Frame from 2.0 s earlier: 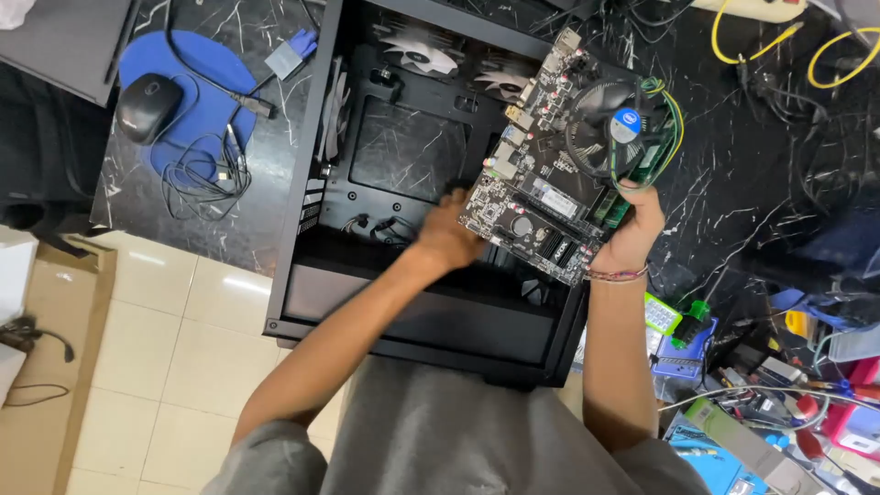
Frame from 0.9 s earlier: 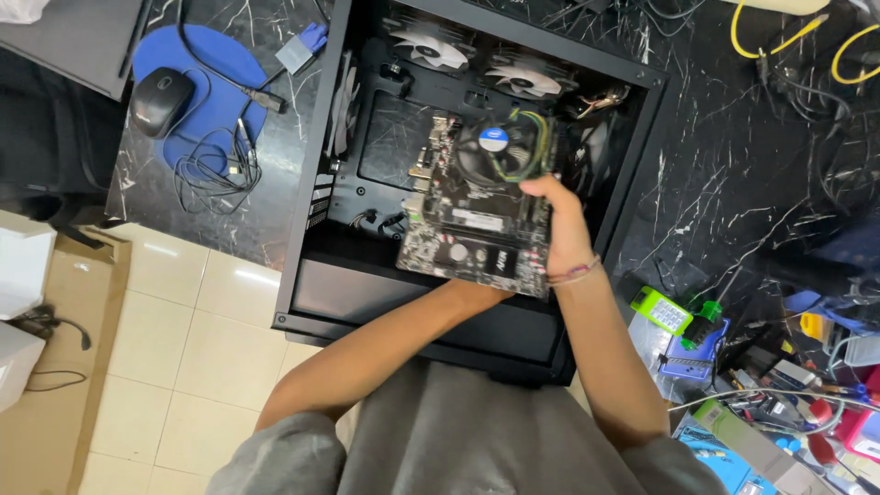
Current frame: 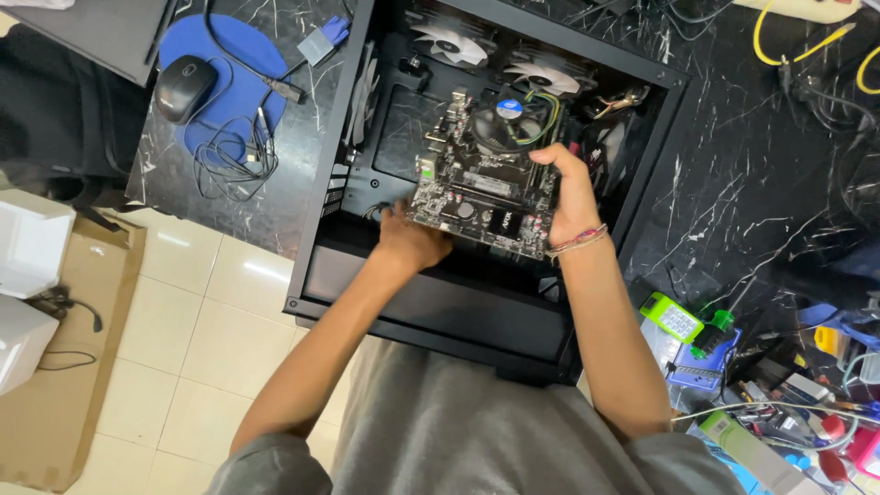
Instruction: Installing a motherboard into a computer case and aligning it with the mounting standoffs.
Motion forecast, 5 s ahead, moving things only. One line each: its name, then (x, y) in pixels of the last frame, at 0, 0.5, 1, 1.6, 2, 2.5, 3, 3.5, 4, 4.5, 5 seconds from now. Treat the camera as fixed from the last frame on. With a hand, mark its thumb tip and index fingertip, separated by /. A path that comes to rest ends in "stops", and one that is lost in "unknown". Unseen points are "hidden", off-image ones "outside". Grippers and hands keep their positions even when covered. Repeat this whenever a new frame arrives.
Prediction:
motherboard with CPU cooler: (491, 175) (507, 171) (454, 180) (454, 172) (455, 170) (458, 167) (466, 164) (470, 160) (457, 160) (447, 156) (427, 150)
left hand: (454, 244)/(437, 205) (491, 255)/(489, 237) (551, 272)/(539, 265) (528, 273)/(488, 291) (388, 213)/(377, 199) (398, 226)/(385, 214) (406, 237)/(394, 209) (438, 219)/(398, 201) (441, 225)/(397, 229) (438, 227)/(401, 233) (432, 231)/(404, 232)
right hand: (537, 154)/(523, 152) (549, 149)/(535, 146) (504, 172)/(497, 172) (488, 171)/(476, 168) (497, 170)/(484, 168) (489, 166)/(476, 164) (499, 169)/(487, 165) (503, 168)/(488, 163) (486, 161)/(474, 160) (486, 161)/(474, 158) (476, 160)/(466, 156)

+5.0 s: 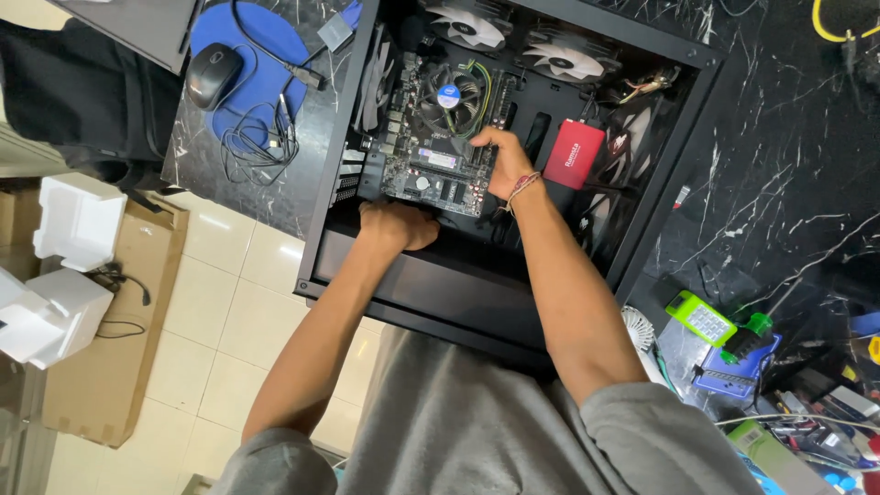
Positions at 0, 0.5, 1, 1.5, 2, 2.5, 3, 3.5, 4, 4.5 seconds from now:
left hand: (442, 219)/(417, 220) (440, 218)/(425, 217) (442, 220)/(429, 219) (442, 225)/(430, 217) (445, 224)/(431, 219) (446, 226)/(430, 214) (446, 230)/(440, 216) (449, 229)/(439, 213) (444, 227)/(432, 218) (397, 173)/(370, 163)
right hand: (493, 148)/(483, 145) (482, 148)/(474, 145) (464, 151)/(458, 143) (480, 153)/(475, 147) stops

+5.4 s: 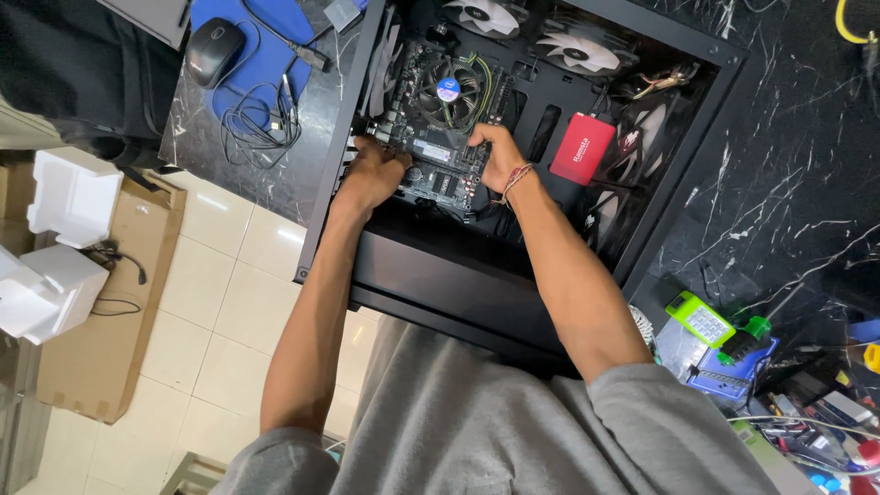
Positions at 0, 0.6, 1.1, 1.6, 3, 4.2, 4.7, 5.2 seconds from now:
left hand: (396, 160)/(359, 145) (400, 178)/(372, 162) (398, 193)/(386, 189) (416, 203)/(416, 196) (433, 208)/(412, 196) (435, 206)/(413, 191) (436, 204)/(414, 191) (403, 173)/(365, 155)

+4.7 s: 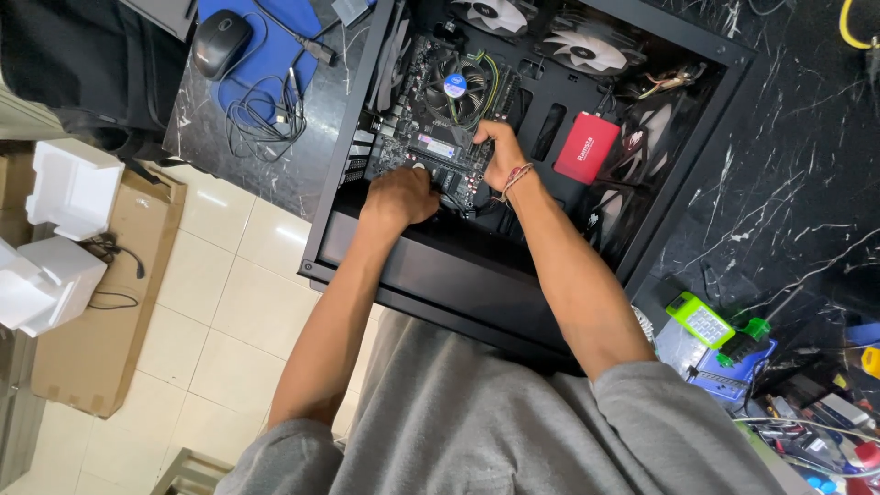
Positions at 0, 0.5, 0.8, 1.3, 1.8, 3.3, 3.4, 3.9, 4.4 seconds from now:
left hand: (441, 199)/(419, 186) (408, 168)/(370, 149) (400, 155)/(360, 140) (405, 173)/(368, 146) (403, 174)/(371, 139) (411, 161)/(373, 138) (411, 161)/(371, 136) (407, 163)/(410, 141) (348, 110)/(364, 111)
right hand: (484, 144)/(472, 136) (478, 143)/(472, 134) (458, 132)/(475, 118) (462, 129)/(473, 122) (467, 134)/(477, 132) (461, 127)/(472, 118) (461, 129)/(472, 119) (458, 130)/(501, 110) (436, 155)/(469, 149)

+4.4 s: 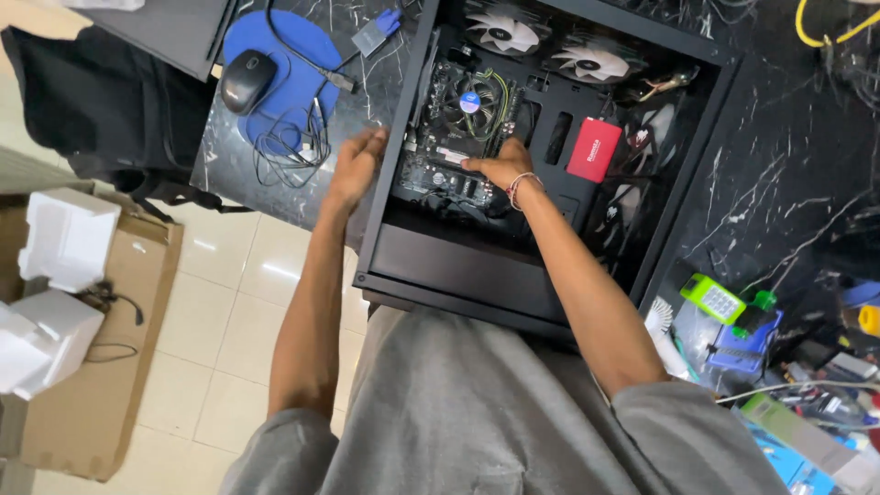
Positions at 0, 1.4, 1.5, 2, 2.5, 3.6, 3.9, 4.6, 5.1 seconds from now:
left hand: (385, 129)/(396, 130) (388, 137)/(399, 125) (385, 139)/(398, 129) (385, 139)/(401, 132) (386, 136)/(399, 131) (400, 92)/(408, 93) (401, 91)/(409, 92) (402, 87)/(409, 93) (390, 105)/(399, 104)
right hand: (465, 165)/(492, 158) (475, 167)/(509, 152) (476, 168)/(510, 152) (480, 161)/(511, 145) (474, 159)/(504, 144) (503, 137)/(500, 139) (504, 143)/(500, 144) (510, 144)/(505, 139) (501, 162)/(507, 145)

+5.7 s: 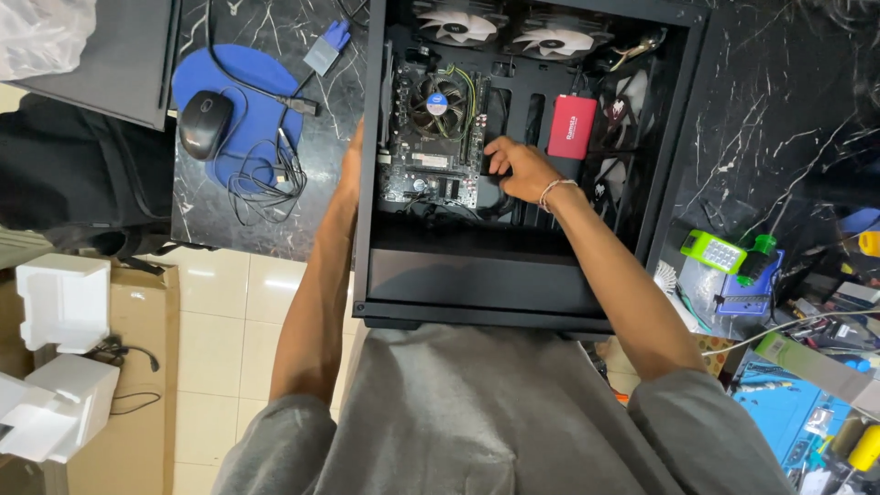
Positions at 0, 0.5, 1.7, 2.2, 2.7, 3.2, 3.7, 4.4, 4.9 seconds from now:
left hand: (361, 127)/(369, 119) (366, 138)/(371, 123) (363, 125)/(371, 150) (367, 123)/(379, 151) (342, 146)/(356, 156) (347, 138)/(365, 154) (363, 148)/(372, 139) (363, 173)/(375, 160) (358, 172)/(368, 154)
right hand: (505, 184)/(487, 152) (492, 182)/(482, 159) (487, 178)/(482, 162) (472, 134)/(482, 133) (471, 129)/(482, 128) (473, 130)/(482, 131) (458, 164)/(489, 124) (459, 146)/(481, 123) (469, 151)/(474, 121)

